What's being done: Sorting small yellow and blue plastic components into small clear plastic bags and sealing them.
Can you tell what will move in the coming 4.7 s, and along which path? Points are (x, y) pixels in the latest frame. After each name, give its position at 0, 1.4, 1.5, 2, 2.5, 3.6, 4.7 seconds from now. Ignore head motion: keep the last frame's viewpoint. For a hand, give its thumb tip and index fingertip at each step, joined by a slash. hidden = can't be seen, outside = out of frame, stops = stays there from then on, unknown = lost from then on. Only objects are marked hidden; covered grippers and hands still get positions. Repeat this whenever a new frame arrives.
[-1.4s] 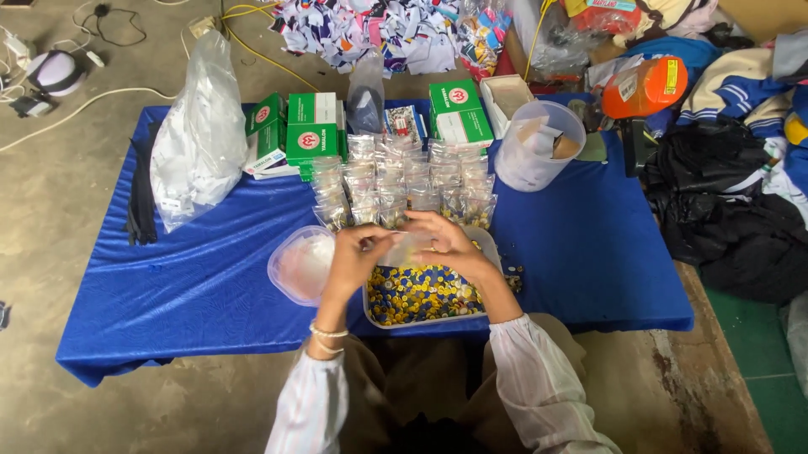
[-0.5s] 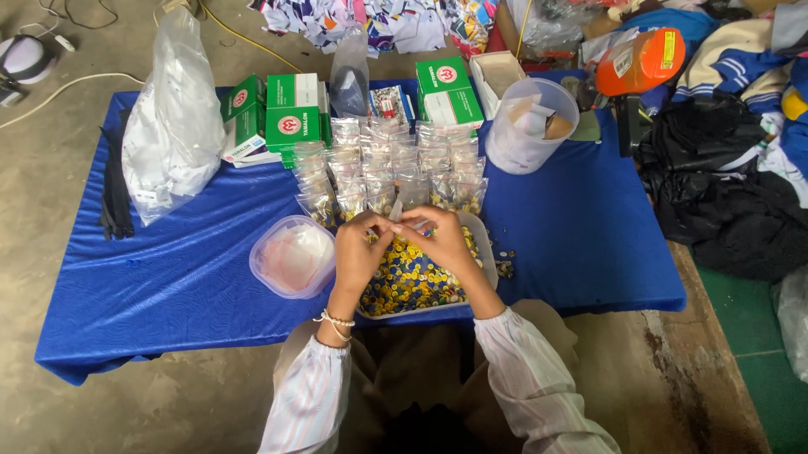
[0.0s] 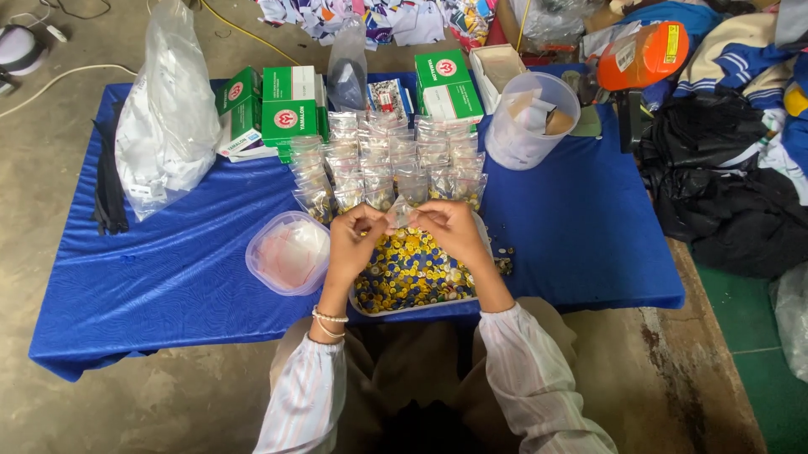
small clear plastic zip bag: (399, 214) (404, 216) (405, 218) (405, 221) (366, 214) (404, 237) (400, 228)
left hand: (386, 219)/(391, 219) (389, 228)/(390, 212) (391, 229)/(391, 220) (409, 238)/(401, 199) (385, 218)/(366, 196) (418, 246)/(409, 221) (411, 234)/(396, 213)
right hand: (416, 216)/(409, 215) (425, 211)/(414, 214) (422, 214)/(411, 212) (410, 226)/(419, 213) (415, 248)/(406, 243) (419, 218)/(417, 206) (420, 217)/(420, 203)

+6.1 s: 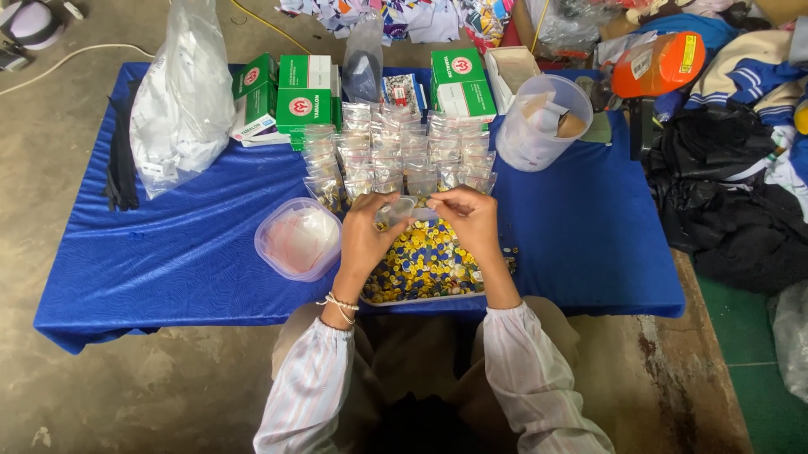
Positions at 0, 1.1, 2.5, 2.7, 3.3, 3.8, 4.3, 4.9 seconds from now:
small clear plastic zip bag: (396, 212) (380, 205) (406, 219) (405, 220) (406, 224) (407, 223) (389, 208) (392, 210)
left hand: (410, 219)/(397, 193) (399, 208)/(383, 187) (413, 225)/(404, 201) (417, 226)/(407, 204) (418, 229)/(409, 205) (419, 228)/(408, 206) (403, 212)/(388, 191) (407, 214)/(393, 192)
right hand: (435, 204)/(431, 194) (416, 218)/(412, 212) (429, 212)/(425, 193) (422, 216)/(416, 195) (422, 217)/(415, 200) (420, 209)/(416, 201) (414, 240)/(415, 241) (397, 289)/(394, 283)

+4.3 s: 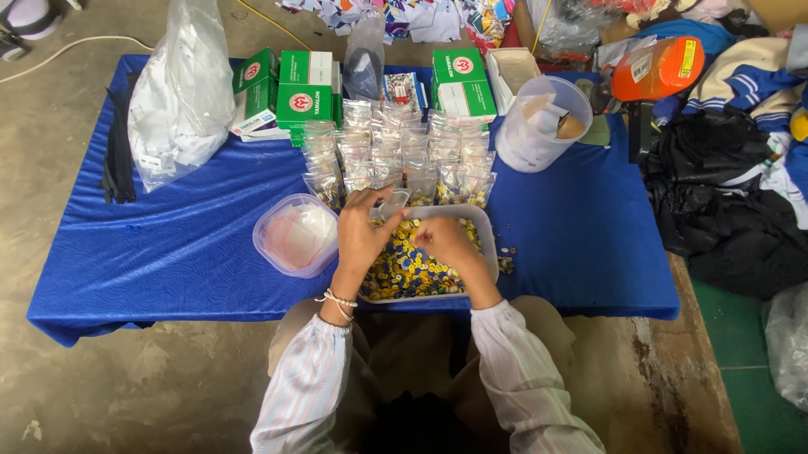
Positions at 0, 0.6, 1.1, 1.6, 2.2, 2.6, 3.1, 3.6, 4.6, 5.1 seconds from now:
small clear plastic zip bag: (390, 204) (393, 206) (405, 215) (411, 224) (412, 222) (413, 220) (390, 206) (394, 207) (414, 223) (412, 224)
left hand: (404, 209)/(389, 188) (407, 211)/(394, 189) (414, 223)/(408, 199) (421, 229)/(416, 207) (422, 230)/(417, 209) (420, 229)/(417, 207) (402, 210)/(391, 188) (407, 211)/(394, 191) (422, 230)/(416, 210) (421, 232)/(416, 209)
right hand: (414, 238)/(414, 239) (395, 286)/(393, 280) (437, 225)/(436, 209) (429, 227)/(425, 210) (429, 217)/(426, 208) (428, 213)/(424, 198) (393, 263)/(399, 264) (391, 285)/(391, 278) (433, 208)/(434, 195) (425, 217)/(424, 205)

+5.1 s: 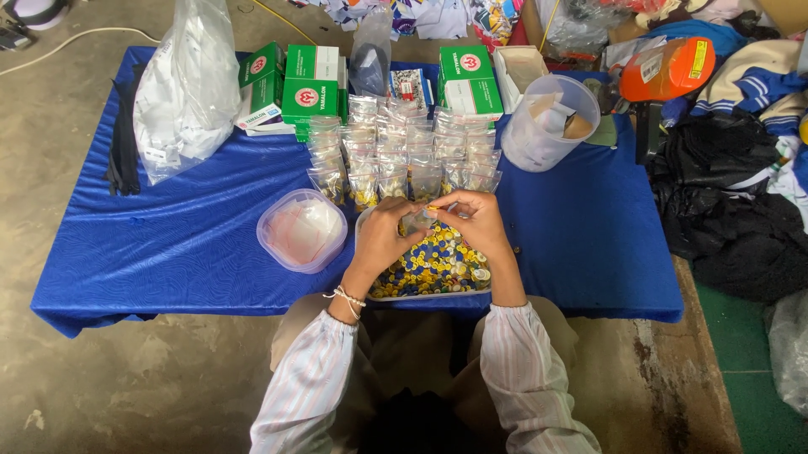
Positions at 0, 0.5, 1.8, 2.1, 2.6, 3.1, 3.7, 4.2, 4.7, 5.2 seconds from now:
small clear plastic zip bag: (418, 221) (418, 219) (400, 205) (410, 216) (414, 220) (416, 220) (415, 221) (392, 198) (392, 198) (400, 210)
small blue button: hidden hidden (414, 241) (435, 210) (428, 212) (430, 208) hidden hidden hidden hidden
left hand: (426, 229)/(422, 206) (425, 226)/(420, 203) (410, 212)/(401, 187) (419, 221)/(415, 198) (423, 225)/(419, 204) (423, 227)/(418, 205) (425, 229)/(421, 206) (405, 204)/(395, 186) (405, 203)/(393, 178) (411, 215)/(405, 192)
right hand: (431, 214)/(430, 202) (434, 201)/(431, 197) (414, 247)/(410, 238) (437, 215)/(437, 200) (434, 216)/(432, 201) (435, 212)/(433, 201) (428, 208)/(424, 200) (410, 215)/(407, 212) (391, 249)/(387, 238) (433, 219)/(429, 206)

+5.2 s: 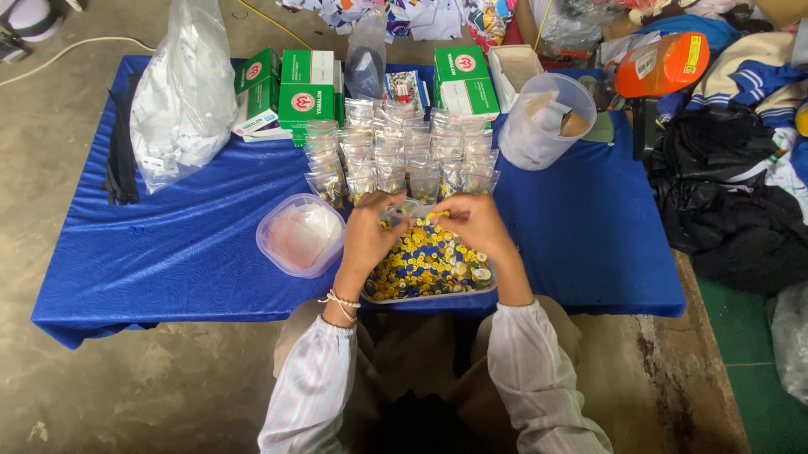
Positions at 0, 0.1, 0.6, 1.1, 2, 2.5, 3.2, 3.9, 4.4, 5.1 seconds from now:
small clear plastic zip bag: (399, 213) (411, 217) (416, 226) (414, 226) (396, 227) (393, 233) (402, 232) (407, 214) (368, 188) (391, 195)
left hand: (410, 218)/(404, 195) (416, 227)/(413, 202) (428, 232)/(424, 209) (429, 232)/(424, 210) (399, 215)/(402, 210) (380, 221)/(388, 205) (394, 222)/(397, 204) (417, 230)/(407, 218) (385, 188)/(377, 179) (417, 204)/(412, 181)
right hand: (432, 221)/(428, 208) (437, 212)/(436, 197) (434, 212)/(431, 199) (431, 215)/(426, 206) (416, 222)/(410, 222) (412, 250)/(413, 245) (400, 240)/(407, 231) (417, 211)/(412, 197) (386, 246)/(389, 234) (434, 200)/(428, 192)

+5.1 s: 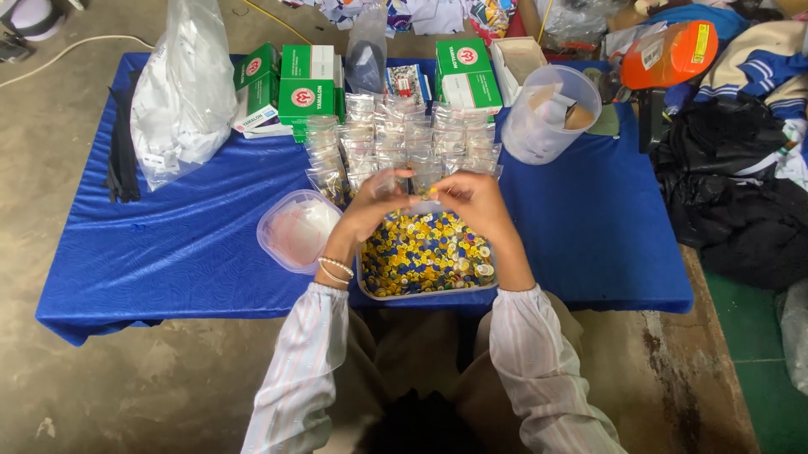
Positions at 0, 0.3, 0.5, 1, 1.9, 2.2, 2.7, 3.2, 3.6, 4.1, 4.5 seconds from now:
small clear plastic zip bag: (393, 189) (417, 196) (421, 204) (424, 210) (396, 176) (394, 185) (411, 197) (431, 216) (431, 212) (397, 191) (398, 192)
left hand: (418, 199)/(414, 175) (429, 209)/(415, 193) (429, 210)/(416, 194) (437, 215)/(421, 194) (413, 190)/(393, 170) (411, 183)/(402, 161) (429, 204)/(424, 196) (451, 218)/(438, 218) (451, 214)/(442, 212) (408, 175)/(412, 164) (410, 178)/(413, 166)
right hand: (435, 195)/(429, 186) (430, 193)/(429, 182) (429, 198)/(425, 191) (426, 209)/(423, 204) (437, 210)/(430, 208) (391, 267)/(397, 250) (426, 243)/(423, 237) (444, 211)/(440, 198) (442, 205)/(437, 193) (425, 243)/(425, 238) (407, 271)/(408, 270)

